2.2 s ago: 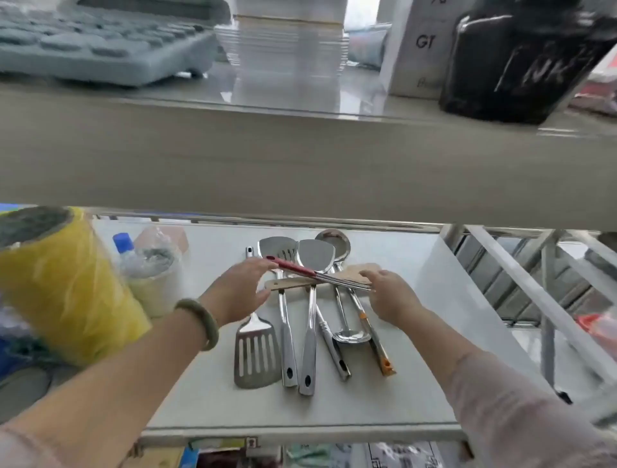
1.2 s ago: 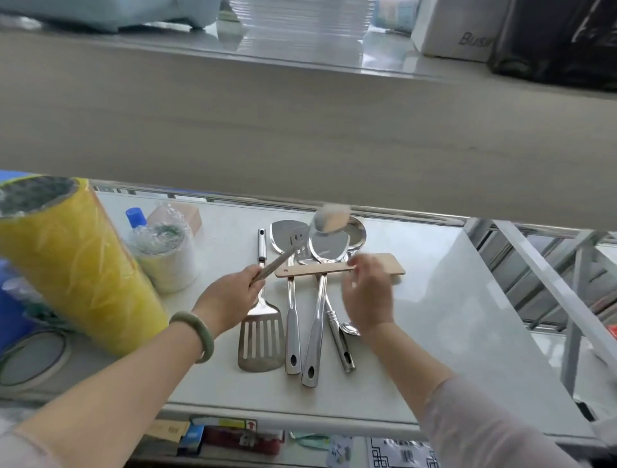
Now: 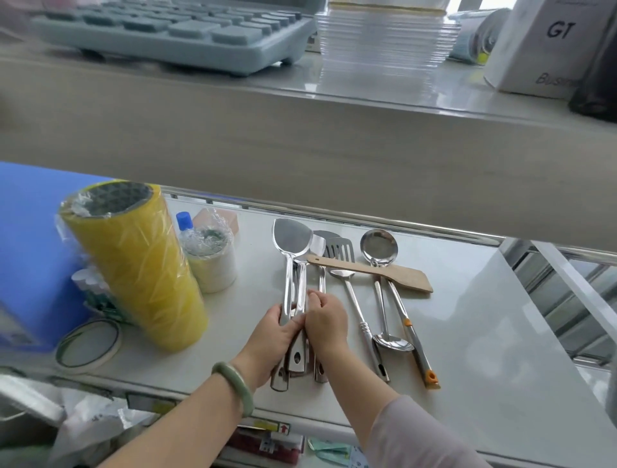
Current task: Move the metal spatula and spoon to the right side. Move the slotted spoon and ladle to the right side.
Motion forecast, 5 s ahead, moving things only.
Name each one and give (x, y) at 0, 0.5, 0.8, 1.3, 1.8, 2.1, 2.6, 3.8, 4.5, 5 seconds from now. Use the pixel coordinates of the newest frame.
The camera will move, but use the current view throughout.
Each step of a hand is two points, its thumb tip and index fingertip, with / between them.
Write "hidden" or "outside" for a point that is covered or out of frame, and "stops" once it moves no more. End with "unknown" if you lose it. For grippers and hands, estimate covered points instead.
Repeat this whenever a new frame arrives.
solid steel wok spatula: (287, 292) (276, 291) (265, 282) (290, 288) (457, 320) (500, 338) (508, 333) (509, 328) stops
solid steel wok spatula: (301, 294) (288, 291) (278, 283) (303, 289) (477, 324) (524, 342) (522, 339) stops
solid steel wok spatula: (322, 292) (317, 291) (300, 293) (315, 293) (491, 328) (537, 345) (535, 343) stops
steel ladle with orange-trimmed handle: (399, 305) (399, 305) (399, 305) (399, 305) (399, 305) (399, 305) (399, 305) (399, 305) (456, 312) (465, 306)
small all-steel ladle: (383, 309) (383, 309) (383, 309) (383, 309) (383, 309) (383, 309) (383, 309) (383, 309) (401, 303) (387, 345)
left hand: (306, 311)/(304, 309) (297, 312)/(292, 307) (288, 302)/(283, 296) (316, 312)/(313, 308) (490, 350)/(477, 341) (543, 366)/(526, 347) (519, 353)/(509, 334) (322, 319)/(338, 311) (387, 332)/(390, 330) (336, 286)/(350, 273)
right hand: (313, 299)/(299, 299) (307, 301)/(310, 310) (295, 307)/(286, 303) (309, 309)/(309, 287) (473, 338)/(470, 330) (524, 354)/(513, 341) (529, 351)/(512, 344) (402, 328)/(409, 308) (465, 339)/(461, 332) (455, 319)/(453, 318)

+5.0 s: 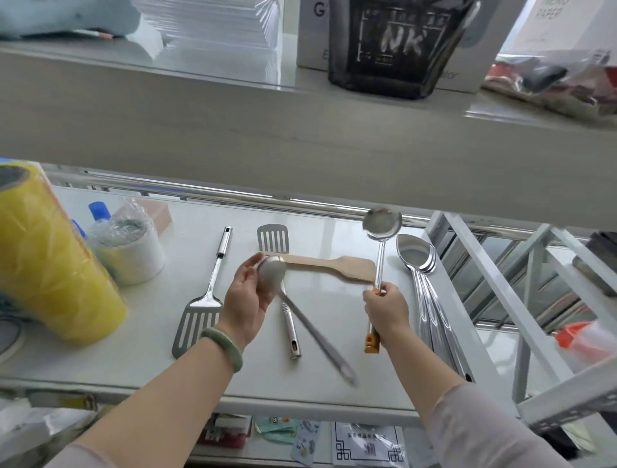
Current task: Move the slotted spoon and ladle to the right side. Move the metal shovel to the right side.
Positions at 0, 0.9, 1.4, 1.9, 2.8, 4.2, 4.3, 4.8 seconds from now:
slotted steel turner: (210, 293) (210, 293) (210, 293) (210, 293) (210, 293) (225, 272) (238, 279) (295, 289)
slotted steel turner: (283, 292) (283, 292) (283, 292) (283, 292) (282, 288) (268, 268) (263, 271) (297, 291)
steel ladle with orange-trimmed handle: (378, 280) (342, 293) (387, 300) (390, 298) (397, 301) stops
small all-steel ladle: (304, 320) (333, 279) (385, 296) (391, 296) (405, 305) stops
left hand: (252, 268)/(263, 254) (310, 267)/(294, 245) (389, 308)/(399, 304) (395, 321)/(409, 309) (182, 286)/(193, 259) (225, 245)/(232, 251) (237, 256)/(242, 262) (295, 273)/(303, 284)
right hand: (367, 292)/(367, 291) (334, 312)/(330, 306) (393, 311)/(380, 310) (401, 311)/(405, 315) (280, 314)/(285, 310) (262, 293)/(257, 281) (259, 297)/(255, 278) (288, 319)/(295, 290)

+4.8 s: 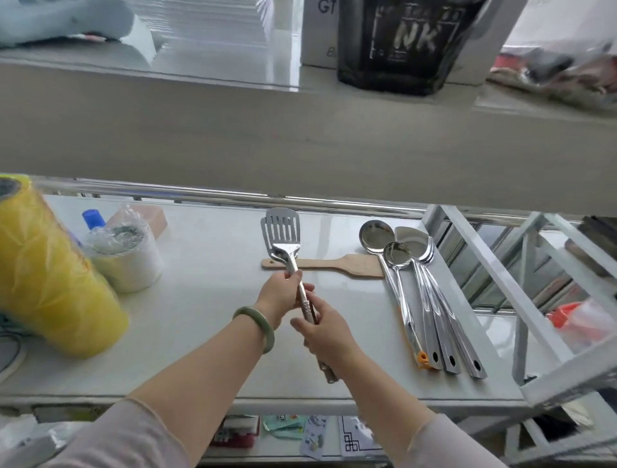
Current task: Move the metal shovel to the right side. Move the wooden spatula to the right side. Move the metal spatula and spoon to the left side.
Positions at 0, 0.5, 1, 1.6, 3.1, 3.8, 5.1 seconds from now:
solid steel wok spatula: (422, 291) (422, 291) (422, 291) (423, 287) (442, 291) (445, 281) (228, 274)
solid steel wok spatula: (433, 295) (433, 295) (433, 295) (432, 289) (453, 293) (452, 289) (229, 285)
solid steel wok spatula: (445, 299) (445, 299) (445, 299) (442, 290) (461, 293) (459, 293) (241, 285)
slotted steel turner: (299, 288) (382, 292) (381, 286) (384, 298) (410, 302) (401, 300) (401, 300)
slotted steel turner: (301, 290) (380, 291) (377, 285) (374, 293) (400, 298) (392, 297) (392, 297)
wooden spatula: (326, 264) (322, 265) (293, 277) (343, 288) (373, 287) (366, 285) (366, 285)
left hand: (298, 272)/(306, 282) (284, 276)/(289, 259) (279, 305)/(280, 292) (363, 331)/(342, 316) (423, 332)/(414, 304) (457, 320)/(449, 305) (222, 331)/(224, 318)
right hand: (294, 318)/(299, 288) (378, 319)/(380, 287) (378, 319)/(381, 296) (417, 298)/(429, 281) (437, 313)/(457, 286) (434, 291)/(450, 273) (236, 307)/(234, 287)

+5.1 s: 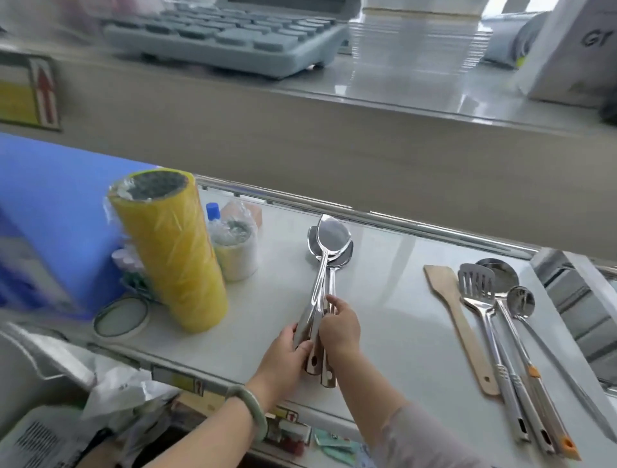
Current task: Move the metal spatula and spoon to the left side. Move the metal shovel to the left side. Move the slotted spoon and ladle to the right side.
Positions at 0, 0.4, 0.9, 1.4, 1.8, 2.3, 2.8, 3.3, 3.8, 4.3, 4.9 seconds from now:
solid steel wok spatula: (319, 283) (309, 282) (272, 284) stops
solid steel wok spatula: (321, 294) (318, 294) (309, 291) stops
slotted steel turner: (503, 352) (503, 352) (503, 352) (503, 352) (503, 352) (504, 346) (489, 326) (415, 313) stops
slotted steel turner: (495, 345) (495, 345) (495, 345) (495, 345) (495, 345) (491, 341) (462, 318) (367, 300) (372, 301) (381, 300) (381, 300)
wooden spatula: (460, 323) (460, 323) (460, 323) (460, 323) (460, 323) (460, 323) (460, 323) (460, 323) (460, 323) (459, 322) (473, 335)
small all-steel ladle: (554, 356) (554, 356) (554, 356) (554, 356) (554, 356) (554, 356) (554, 356) (554, 356) (554, 356) (554, 356) (576, 369)
left hand: (311, 339)/(313, 326) (292, 323)/(286, 318) (261, 324)/(253, 315) (379, 344)/(381, 312) (531, 422)/(523, 408) (536, 410)/(515, 403) (474, 370)/(470, 352) (373, 344)/(363, 331) (381, 343)/(364, 312) (505, 379)/(484, 339) (527, 405)/(506, 362)
right hand: (326, 319)/(325, 298) (325, 311)/(329, 292) (317, 303)/(321, 286) (472, 332)/(473, 312) (535, 376)/(515, 351) (516, 375)/(517, 363) (499, 343)/(495, 330) (417, 335)/(416, 333) (428, 326)/(432, 316) (533, 369)/(546, 346) (537, 383)/(541, 356)

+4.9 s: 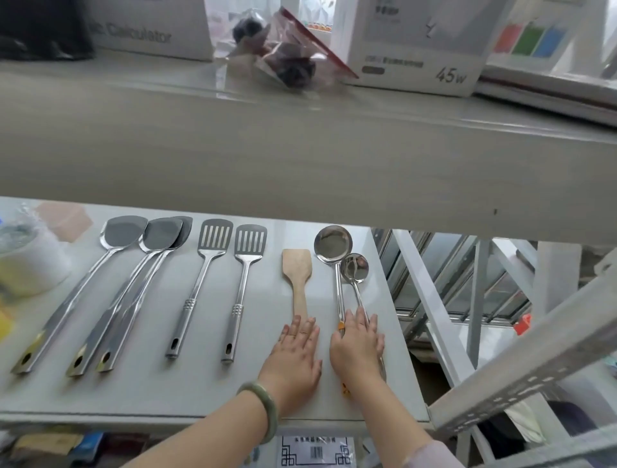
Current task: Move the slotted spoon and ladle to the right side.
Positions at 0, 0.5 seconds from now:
right hand: (340, 330)/(350, 305) (335, 316)/(353, 292)

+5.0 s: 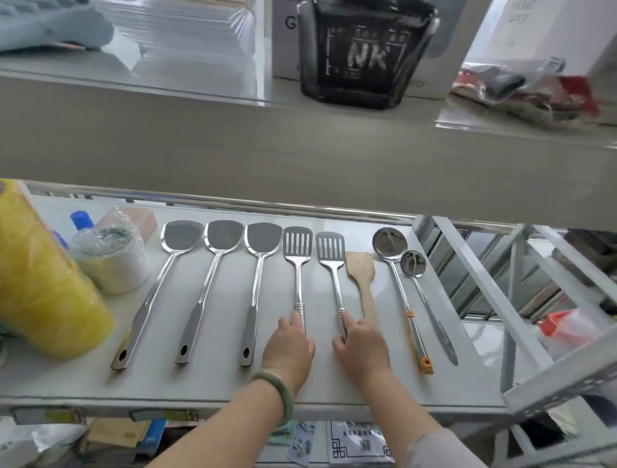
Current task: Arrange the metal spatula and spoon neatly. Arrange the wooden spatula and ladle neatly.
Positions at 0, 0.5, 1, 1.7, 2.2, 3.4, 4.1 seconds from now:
wooden spatula: (368, 304) (368, 304) (370, 305) (376, 311) (381, 314) (380, 310) (384, 308)
steel ladle with orange-trimmed handle: (405, 299) (405, 299) (405, 301) (410, 300) (418, 301) (425, 305) (427, 305)
small all-steel ladle: (429, 306) (429, 306) (429, 306) (432, 307) (446, 314) (456, 317) (456, 317)
left hand: (312, 332)/(295, 304) (308, 338)/(294, 309) (382, 341)/(382, 315) (410, 368)/(402, 331) (435, 366)/(443, 341) (401, 362)/(388, 329) (356, 350)/(352, 321)
right hand: (339, 329)/(343, 301) (341, 327)/(346, 300) (408, 332)/(411, 307) (419, 324)/(424, 306) (461, 341)/(461, 347) (431, 341)/(426, 314) (382, 344)/(373, 317)

